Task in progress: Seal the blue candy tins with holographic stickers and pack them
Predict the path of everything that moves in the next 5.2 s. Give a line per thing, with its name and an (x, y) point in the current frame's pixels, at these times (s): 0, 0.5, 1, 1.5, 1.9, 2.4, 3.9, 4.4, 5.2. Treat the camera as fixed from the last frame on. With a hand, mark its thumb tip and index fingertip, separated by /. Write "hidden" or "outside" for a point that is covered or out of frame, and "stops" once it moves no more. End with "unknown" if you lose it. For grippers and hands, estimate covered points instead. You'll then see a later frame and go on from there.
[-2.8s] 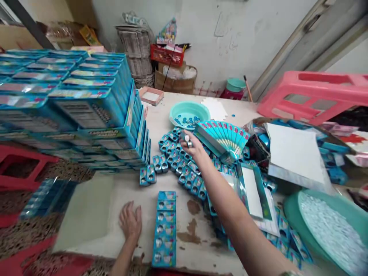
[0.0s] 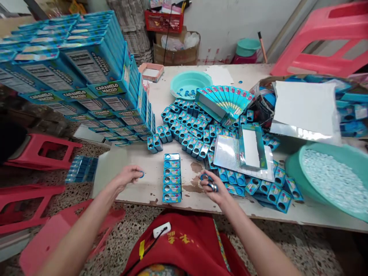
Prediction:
handful of small blue caps: (210, 184) (198, 185) (195, 177) (186, 182) (197, 181) (199, 180) (196, 170) (200, 182) (200, 182)
right hand: (202, 171)/(202, 172) (199, 176)/(197, 177) (194, 167)/(192, 169) (184, 170)/(184, 171) (197, 171)/(194, 173) (196, 181)/(198, 174) (188, 171)/(190, 165) (169, 188)/(168, 183) (172, 184)/(180, 175)

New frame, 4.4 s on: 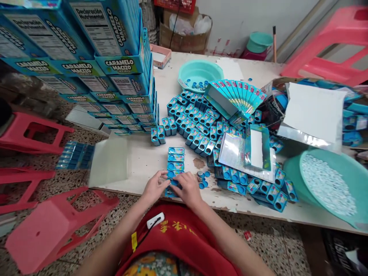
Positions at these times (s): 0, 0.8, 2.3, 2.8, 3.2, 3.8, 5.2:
handful of small blue caps: (202, 179) (202, 179) (204, 189) (204, 192) (189, 202) (199, 191) (204, 192)
left hand: (168, 180)/(168, 173) (172, 179)/(169, 174) (201, 185)/(200, 182) (168, 176)/(165, 175) (170, 192)/(165, 186) (179, 179)/(171, 165) (188, 175)/(184, 156)
right hand: (174, 183)/(173, 178) (175, 179)/(184, 170) (206, 174)/(203, 178) (203, 179)/(201, 180) (187, 191)/(187, 196) (194, 186)/(194, 190) (204, 182)/(201, 184)

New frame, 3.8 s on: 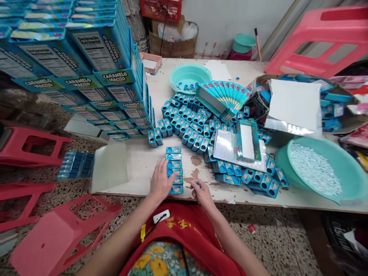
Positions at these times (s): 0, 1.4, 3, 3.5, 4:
handful of small blue caps: (197, 186) (202, 187) (250, 175) (198, 180) hidden
full tray of blue candy tins: (174, 170) (175, 169) (187, 170) (172, 169) (158, 168)
left hand: (177, 176)/(169, 164) (185, 172)/(181, 155) (222, 175)/(220, 173) unknown
right hand: (191, 181)/(192, 186) (201, 177)/(198, 179) (250, 165)/(247, 171) (193, 173)/(190, 171) (170, 161)/(174, 164)

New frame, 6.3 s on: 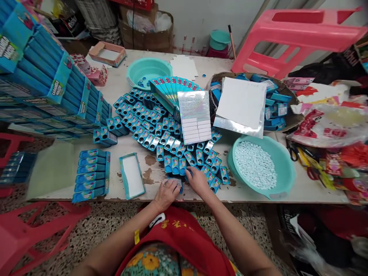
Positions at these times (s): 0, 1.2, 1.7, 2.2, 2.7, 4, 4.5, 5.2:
handful of small blue caps: hidden hidden hidden (202, 192) (175, 207) (159, 198) (157, 195) (165, 184)
bunch of blue candy tins: (175, 165) (176, 166) (174, 166) (171, 176) (163, 188) (121, 164) stops
blue candy tin: (174, 183) (149, 171) (149, 171) (149, 171) (149, 171) (148, 166) hidden hidden
left hand: (176, 191)/(179, 186) (181, 170)/(169, 159) (182, 173)/(169, 160) (176, 186)/(171, 166) (166, 199)/(158, 170) (148, 179)/(153, 179) (129, 182)/(131, 172) (150, 161)/(147, 151)
right hand: (186, 171)/(186, 168) (187, 176)/(187, 179) (195, 177)/(189, 171) (193, 189)/(188, 185) (170, 209)/(168, 213) (158, 188)/(156, 193) (154, 184)/(154, 189) (162, 175)/(163, 176)

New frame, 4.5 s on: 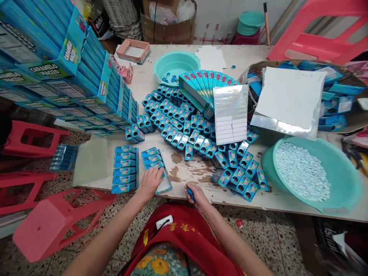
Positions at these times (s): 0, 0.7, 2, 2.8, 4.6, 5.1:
handful of small blue caps: (190, 193) (198, 183) (202, 183) (207, 180) hidden hidden
blue candy tin: (189, 152) (189, 152) (189, 152) (189, 159) (191, 160) (182, 158)
left hand: (162, 178)/(163, 169) (183, 160)/(179, 148) (191, 170)/(194, 170) (182, 161)/(180, 155) (183, 158)/(183, 155) (185, 158)/(182, 157)
right hand: (187, 183)/(186, 187) (195, 174)/(194, 175) (200, 172)/(197, 177) (205, 170)/(200, 171) (218, 157)/(215, 160) unknown

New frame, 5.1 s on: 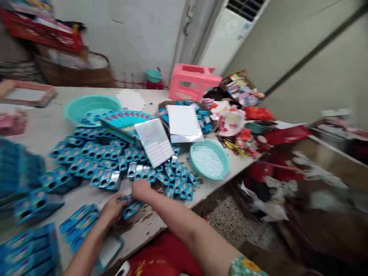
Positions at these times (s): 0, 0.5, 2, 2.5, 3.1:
handful of small blue caps: hidden hidden hidden (158, 209) (180, 214)
blue candy tin: (133, 209) (133, 209) (136, 208) (141, 202) (144, 224)
blue candy tin: (128, 200) (129, 195) (135, 199) (139, 194) (140, 214)
left hand: (131, 198)/(128, 198) (132, 198)/(128, 200) (135, 211)/(128, 211) (146, 200)/(137, 186) (147, 222)/(135, 202)

